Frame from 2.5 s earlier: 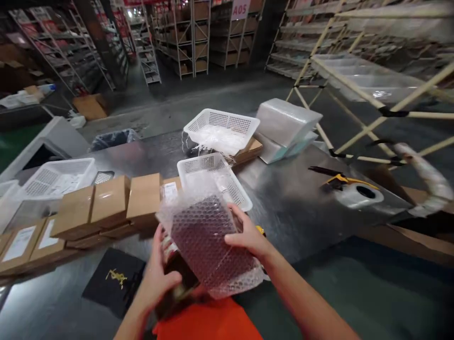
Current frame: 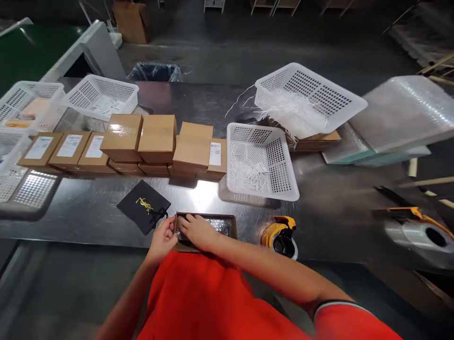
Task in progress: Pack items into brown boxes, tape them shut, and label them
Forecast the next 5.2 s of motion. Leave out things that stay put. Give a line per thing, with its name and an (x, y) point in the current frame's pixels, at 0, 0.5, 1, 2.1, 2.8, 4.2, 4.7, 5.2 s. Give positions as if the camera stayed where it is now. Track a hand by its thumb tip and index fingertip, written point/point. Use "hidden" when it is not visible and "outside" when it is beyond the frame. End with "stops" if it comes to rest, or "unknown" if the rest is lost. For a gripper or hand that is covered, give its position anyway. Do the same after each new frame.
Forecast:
bubble-wrapped dark product box: (209, 229) (211, 227) (207, 228) (207, 225) (209, 227) (205, 229) (201, 230) (218, 225)
left hand: (177, 234)/(178, 219) (180, 234)/(189, 219) (198, 227)/(191, 218) (178, 235)/(172, 222) (173, 228)/(177, 222) (171, 222)/(175, 221) unknown
right hand: (183, 233)/(178, 226) (193, 238)/(183, 233) (214, 219)/(214, 218) (190, 229)/(185, 219) (184, 240)/(183, 238) (195, 232)/(187, 222) (217, 230)/(208, 224) (190, 229)/(181, 225)

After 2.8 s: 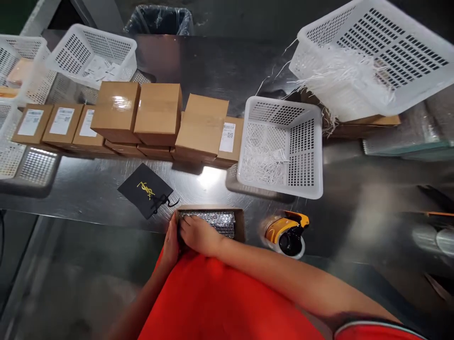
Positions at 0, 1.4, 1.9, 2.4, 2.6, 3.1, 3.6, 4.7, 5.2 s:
bubble-wrapped dark product box: (210, 224) (206, 225) (200, 230) (221, 229) stops
black gift bag with gold logo: (146, 190) (146, 190) (146, 190) (130, 197) (121, 201) (107, 247) (147, 283) (205, 239) (207, 233)
right hand: (183, 234)/(181, 230) (195, 226)/(187, 214) (219, 231)/(209, 223) (188, 230)/(178, 225) (181, 223)/(169, 212) (162, 229)/(155, 226) (176, 240)/(182, 230) (215, 231)/(205, 225) (214, 231)/(206, 221)

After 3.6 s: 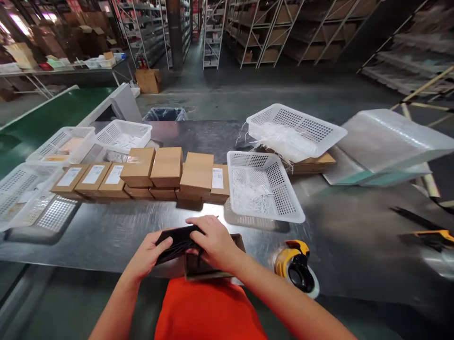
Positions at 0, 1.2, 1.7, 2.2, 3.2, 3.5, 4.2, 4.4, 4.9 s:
bubble-wrapped dark product box: (222, 245) (222, 245) (222, 245) (222, 245) (222, 245) (222, 245) (210, 253) stops
black gift bag with gold logo: (177, 243) (211, 239) (210, 243) (208, 247) (216, 245) (214, 249) hidden hidden hidden
right hand: (188, 245)/(191, 240) (218, 250)/(209, 245) (218, 254)/(210, 246) (220, 258)/(212, 250) (209, 248)/(208, 249) (214, 253)/(212, 252) (209, 254)/(205, 243) (210, 253)/(205, 244) (234, 251)/(230, 230)

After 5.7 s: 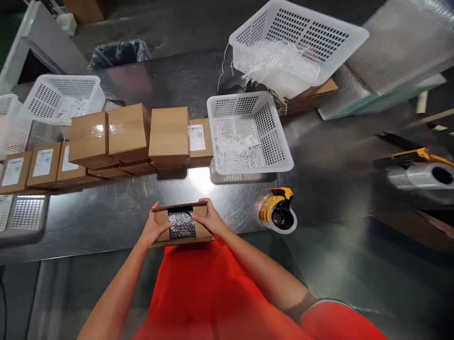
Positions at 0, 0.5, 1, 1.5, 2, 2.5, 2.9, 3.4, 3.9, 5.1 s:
left hand: (172, 224)/(158, 203) (169, 222)/(152, 204) (186, 230)/(193, 219) (185, 227)/(189, 220) (162, 224)/(163, 212) (173, 221)/(157, 200) (166, 226)/(166, 223) (183, 236)/(182, 214) (186, 229)/(181, 209) (181, 216)/(179, 208)

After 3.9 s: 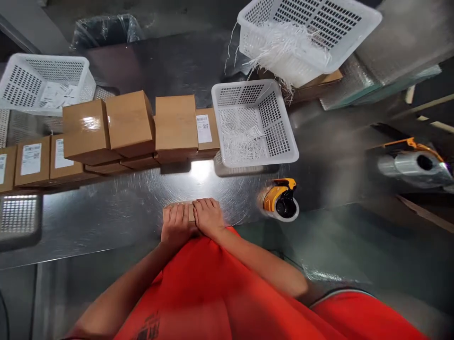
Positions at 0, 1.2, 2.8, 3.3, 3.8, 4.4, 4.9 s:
small brown cardboard box: (190, 217) (191, 216) hidden hidden hidden (168, 219) (186, 212)
yellow tape dispenser: (281, 199) (281, 199) (202, 215) (196, 224) (203, 224) (193, 221) (189, 223)
left hand: (195, 224)/(188, 204) (189, 211)/(185, 203) unknown
right hand: (192, 207)/(192, 205) (193, 201)/(192, 200) (221, 206)/(223, 219) (208, 211)/(219, 222) (210, 213)/(219, 224) (192, 213)/(214, 220) (188, 214)/(209, 221)

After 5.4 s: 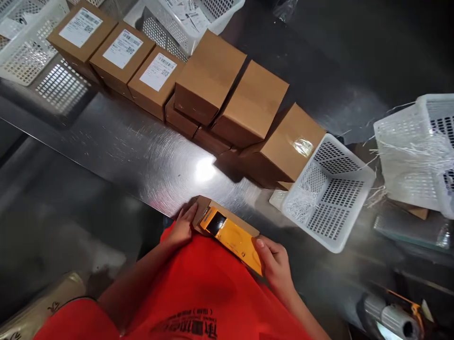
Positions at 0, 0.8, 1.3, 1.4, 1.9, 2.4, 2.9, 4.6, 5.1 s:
small brown cardboard box: (219, 221) (225, 228) (240, 231) (239, 233) (242, 227) (241, 233) (246, 235) (243, 237) (231, 241)
yellow tape dispenser: (233, 238) (263, 260) (265, 264) (264, 266) (278, 268) (286, 274) (282, 271) (259, 250) (243, 285)
right hand: (255, 239)/(264, 258) (282, 259)/(283, 277) (282, 261)/(285, 279) (279, 261)/(282, 279) (289, 268)/(292, 284) (297, 272)/(297, 285) (291, 269)/(291, 283) (268, 247)/(262, 251) (255, 281)/(245, 291)

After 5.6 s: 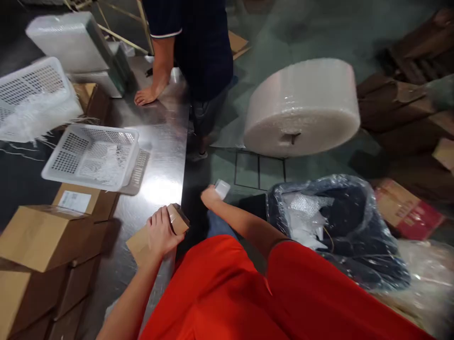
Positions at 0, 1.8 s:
small brown cardboard box: (156, 236) (147, 241)
yellow tape dispenser: (216, 194) (180, 245)
right hand: (197, 188)/(203, 192) (186, 238)/(200, 243)

